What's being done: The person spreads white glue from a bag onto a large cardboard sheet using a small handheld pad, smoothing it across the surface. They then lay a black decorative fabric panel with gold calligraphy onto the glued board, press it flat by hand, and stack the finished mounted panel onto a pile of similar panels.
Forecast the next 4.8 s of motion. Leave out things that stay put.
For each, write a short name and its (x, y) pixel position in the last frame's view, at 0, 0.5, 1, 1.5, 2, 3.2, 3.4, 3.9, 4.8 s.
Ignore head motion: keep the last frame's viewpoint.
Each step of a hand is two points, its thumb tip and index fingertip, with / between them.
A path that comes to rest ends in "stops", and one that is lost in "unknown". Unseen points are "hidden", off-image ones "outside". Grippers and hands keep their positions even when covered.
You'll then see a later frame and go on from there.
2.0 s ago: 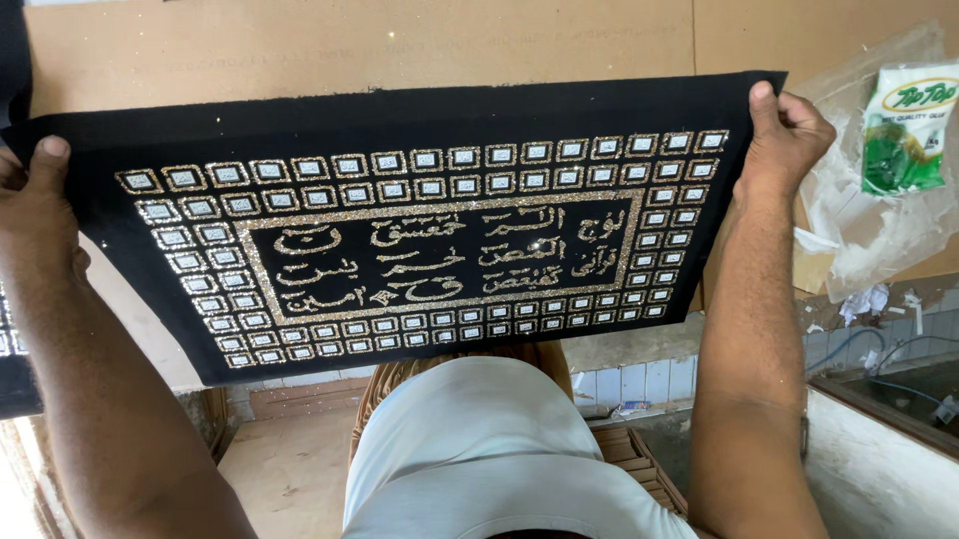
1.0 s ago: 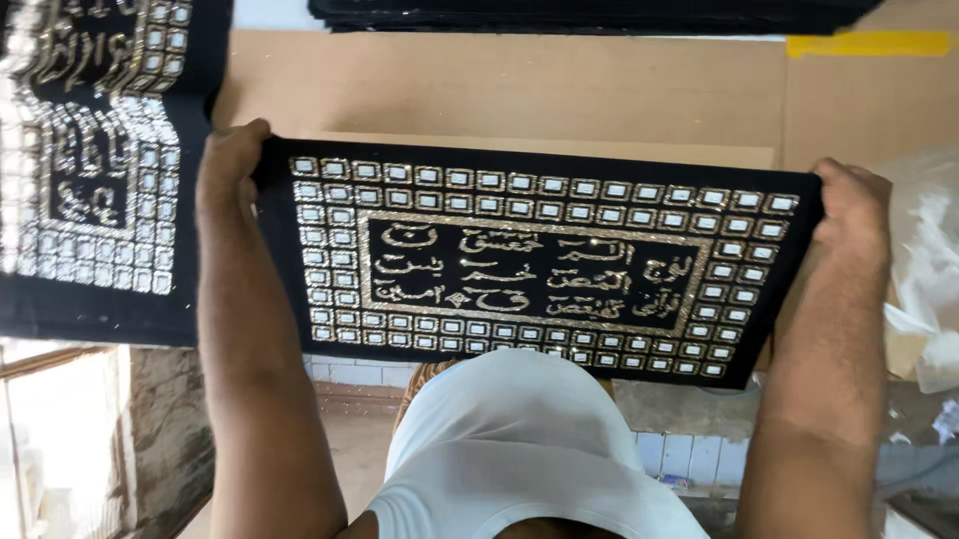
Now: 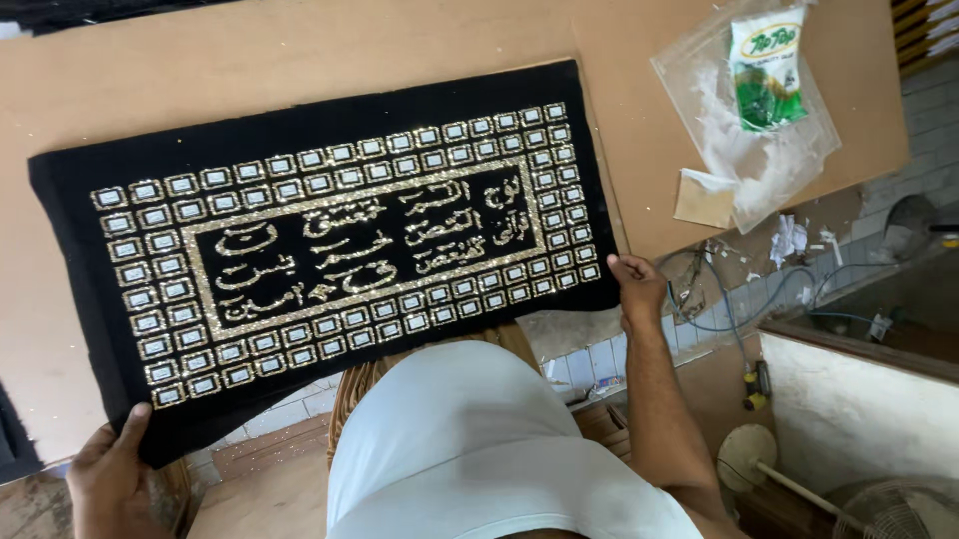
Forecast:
left hand: (144, 404)/(146, 411) (135, 403)/(131, 417) (138, 405)/(130, 418) (134, 411)/(131, 418) (120, 405)/(132, 408) (161, 399)/(145, 394) (173, 401)/(145, 403) (192, 406)/(139, 391) (197, 380)/(78, 363)
right hand: (609, 255)/(614, 251) (604, 248)/(613, 253) (606, 241)/(615, 248) (603, 241)/(612, 247) (602, 244)/(606, 247) (620, 240)/(606, 237) (589, 277)/(597, 250) (588, 280)/(601, 255) (574, 274)/(620, 215)

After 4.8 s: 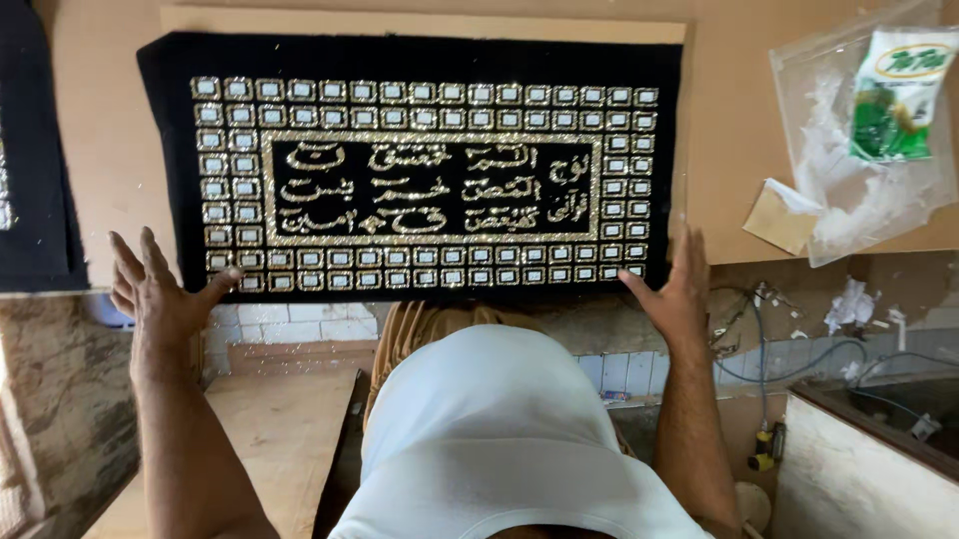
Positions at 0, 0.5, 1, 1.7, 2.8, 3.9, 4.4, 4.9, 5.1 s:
black fabric panel with gold calligraphy: (429, 186) (424, 183) (429, 186) (429, 186) (429, 186) (434, 187) (433, 188) (436, 254) (433, 261)
left hand: (242, 276)/(146, 230) (254, 89)/(189, 48) (292, 102)/(229, 63) (420, 215)/(393, 155) (265, 81)/(189, 30) (268, 154)/(183, 124) (363, 247)/(303, 199) (422, 330)/(359, 302) (371, 355)/(360, 354)
right hand: (622, 274)/(689, 225) (583, 91)/(638, 39) (557, 116)/(616, 60) (558, 149)/(598, 83) (581, 105)/(646, 62) (616, 226)/(685, 195) (585, 290)/(638, 241) (601, 329)/(610, 289) (615, 345)/(614, 306)

